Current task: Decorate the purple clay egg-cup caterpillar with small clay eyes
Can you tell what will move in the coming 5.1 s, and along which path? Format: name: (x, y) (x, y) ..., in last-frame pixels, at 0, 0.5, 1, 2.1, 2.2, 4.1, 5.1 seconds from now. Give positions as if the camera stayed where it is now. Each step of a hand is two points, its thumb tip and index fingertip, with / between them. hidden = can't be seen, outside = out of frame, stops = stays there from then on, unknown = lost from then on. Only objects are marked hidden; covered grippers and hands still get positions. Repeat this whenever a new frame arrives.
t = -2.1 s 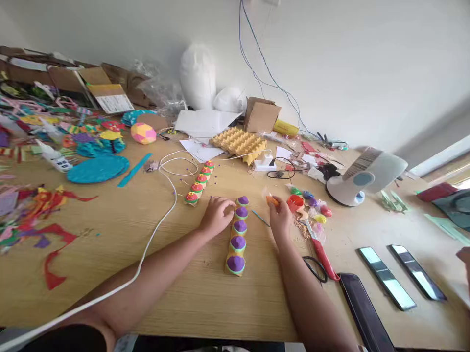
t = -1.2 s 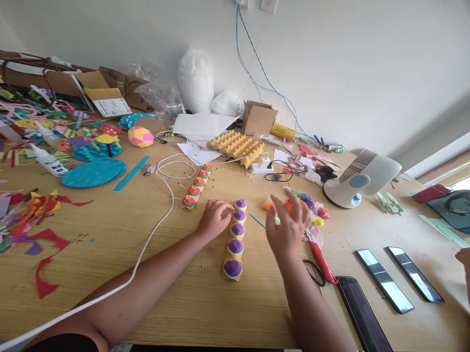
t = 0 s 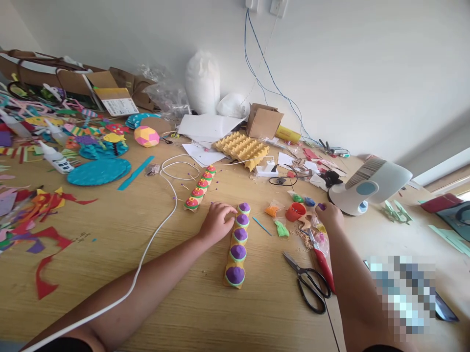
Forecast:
bag of blue clay: (309, 202) (309, 202) (309, 201) (337, 188) (341, 191) (274, 231) (283, 223)
right hand: (319, 207)/(319, 209) (316, 208)/(317, 209) (306, 203)/(309, 198) (333, 190)/(337, 185) (337, 192)/(341, 187) (277, 223)/(273, 229) (270, 228)/(269, 213)

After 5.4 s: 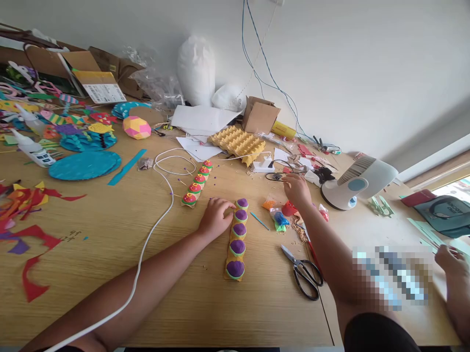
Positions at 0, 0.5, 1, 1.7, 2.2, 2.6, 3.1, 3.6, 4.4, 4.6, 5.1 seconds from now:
bag of black clay: hidden hidden hidden (297, 172) (276, 202) (273, 198) (271, 212) (257, 220) (253, 228) (251, 230) (241, 249)
left hand: (229, 212)/(235, 209) (231, 212)/(235, 210) (230, 212)/(235, 209) (229, 212)/(234, 208) (230, 211)/(234, 208) (229, 211)/(234, 208) (230, 209)/(235, 204) (242, 218)/(243, 213) (237, 229)/(240, 225) (238, 230)/(240, 225) (240, 238)/(241, 239)
right hand: (285, 183)/(279, 180) (281, 179)/(275, 176) (279, 178)/(276, 178) (300, 171)/(299, 175) (280, 202)/(278, 204) (275, 201)/(274, 202) (274, 211)/(272, 212) (256, 220)/(256, 219) (255, 228)/(253, 229) (254, 229)/(252, 229) (254, 253)/(243, 232)

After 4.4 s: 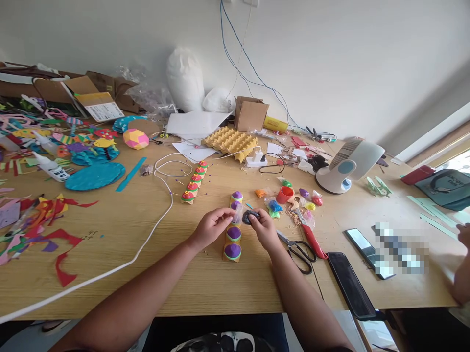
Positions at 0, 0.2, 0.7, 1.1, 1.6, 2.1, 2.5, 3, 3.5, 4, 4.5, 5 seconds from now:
bag of black clay: (247, 216) (246, 217) (235, 233) (242, 232) (245, 234) (242, 228) (240, 229) (246, 229) (238, 220) (237, 222) (235, 215) (245, 226)
left hand: (232, 218)/(236, 215) (233, 219)/(235, 215) (234, 224)/(235, 225) (234, 227)/(236, 229) (234, 228)/(235, 231) (234, 225)/(238, 225) (236, 227)/(239, 228) (238, 229)/(241, 229) (238, 229)/(239, 230) (232, 229)/(230, 236) (224, 219)/(229, 221) (230, 219)/(231, 225)
right hand: (248, 215)/(248, 217) (247, 216)/(247, 217) (245, 233)/(236, 218) (240, 243)/(231, 226) (234, 248)/(233, 227) (232, 238)/(238, 215) (243, 224)/(239, 222) (240, 227)/(242, 214) (233, 231)/(241, 238) (235, 232)/(239, 243) (231, 239)/(243, 206) (236, 231)/(239, 215)

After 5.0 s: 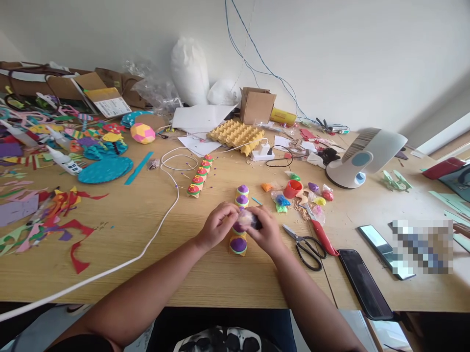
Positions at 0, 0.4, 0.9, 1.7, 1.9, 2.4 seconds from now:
purple egg-cup caterpillar: (239, 224) (239, 224) (243, 220) (285, 204) (298, 204) (319, 223)
bag of black clay: (251, 220) (264, 213) (261, 213) (299, 205) (314, 206) (336, 227)
left hand: (236, 212)/(237, 219) (228, 202)/(228, 198) (234, 210)/(236, 206) (255, 225)/(258, 208) (248, 209)/(246, 195) (216, 243)/(216, 219)
right hand: (242, 225)/(246, 209) (268, 198)/(262, 204) (266, 198)/(257, 205) (312, 191)/(300, 192) (330, 194)/(315, 192) (353, 216)/(332, 211)

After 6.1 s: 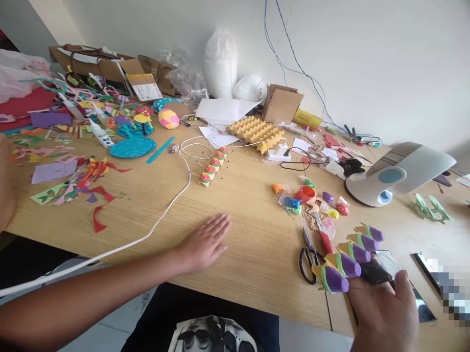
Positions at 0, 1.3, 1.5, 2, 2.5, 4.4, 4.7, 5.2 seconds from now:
purple egg-cup caterpillar: (350, 258) (264, 217) (250, 219) (251, 218) (251, 214) stops
bag of black clay: (377, 270) (290, 213) (270, 211) (268, 209) (282, 222) (277, 221) stops
right hand: (402, 267)/(377, 252) (295, 198)/(286, 200) (273, 198)/(266, 203) (259, 206)/(261, 210) (275, 219)/(280, 211) unknown

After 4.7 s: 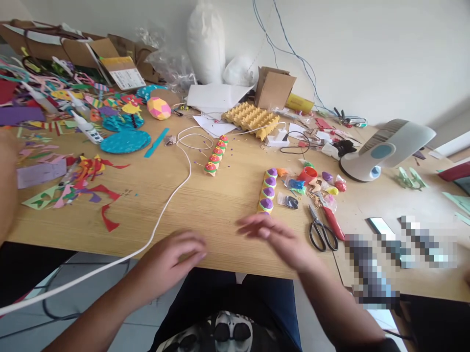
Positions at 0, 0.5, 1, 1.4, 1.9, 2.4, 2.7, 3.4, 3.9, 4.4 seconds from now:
bag of black clay: (289, 202) (285, 201) (275, 196) (285, 188) (286, 185) (274, 197) stops
left hand: (203, 256)/(209, 253) (258, 195)/(263, 187) (261, 196)/(265, 190) (257, 197)/(262, 187) (248, 202)/(257, 195) (262, 201)/(268, 199) (258, 198)/(264, 199) (263, 198)/(266, 196) (264, 199)/(267, 194) (264, 199)/(266, 192)
right hand: (258, 229)/(242, 222) (278, 204)/(282, 195) (263, 205)/(268, 190) (279, 190)/(277, 186) (293, 181)/(285, 180) (265, 206)/(267, 191) (265, 208)/(269, 188) (268, 207)/(266, 192) (271, 205)/(269, 199) (272, 205)/(272, 195)

